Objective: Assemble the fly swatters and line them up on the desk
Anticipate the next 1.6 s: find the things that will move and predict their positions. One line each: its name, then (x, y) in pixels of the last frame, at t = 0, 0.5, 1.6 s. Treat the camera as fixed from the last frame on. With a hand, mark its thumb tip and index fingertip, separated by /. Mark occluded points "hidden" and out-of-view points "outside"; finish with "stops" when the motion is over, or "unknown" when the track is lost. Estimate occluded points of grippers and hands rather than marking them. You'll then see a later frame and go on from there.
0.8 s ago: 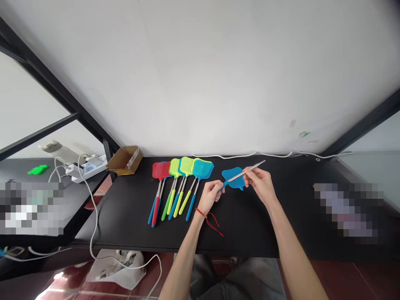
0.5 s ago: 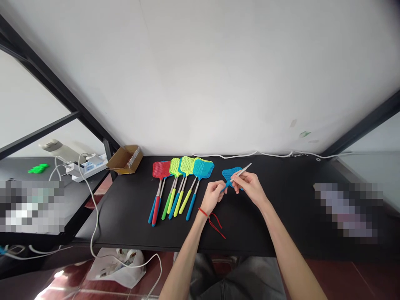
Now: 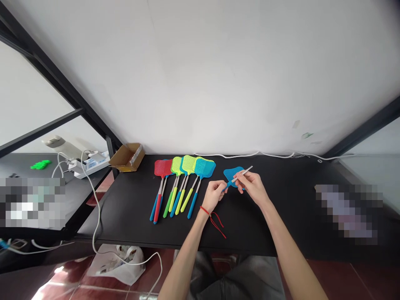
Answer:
metal swatter rod: (241, 175) (237, 175) (248, 171)
blue handle grip: (224, 189) (223, 189) (234, 185)
right hand: (238, 174)/(235, 179) (234, 176)/(231, 179) (248, 167)/(244, 175)

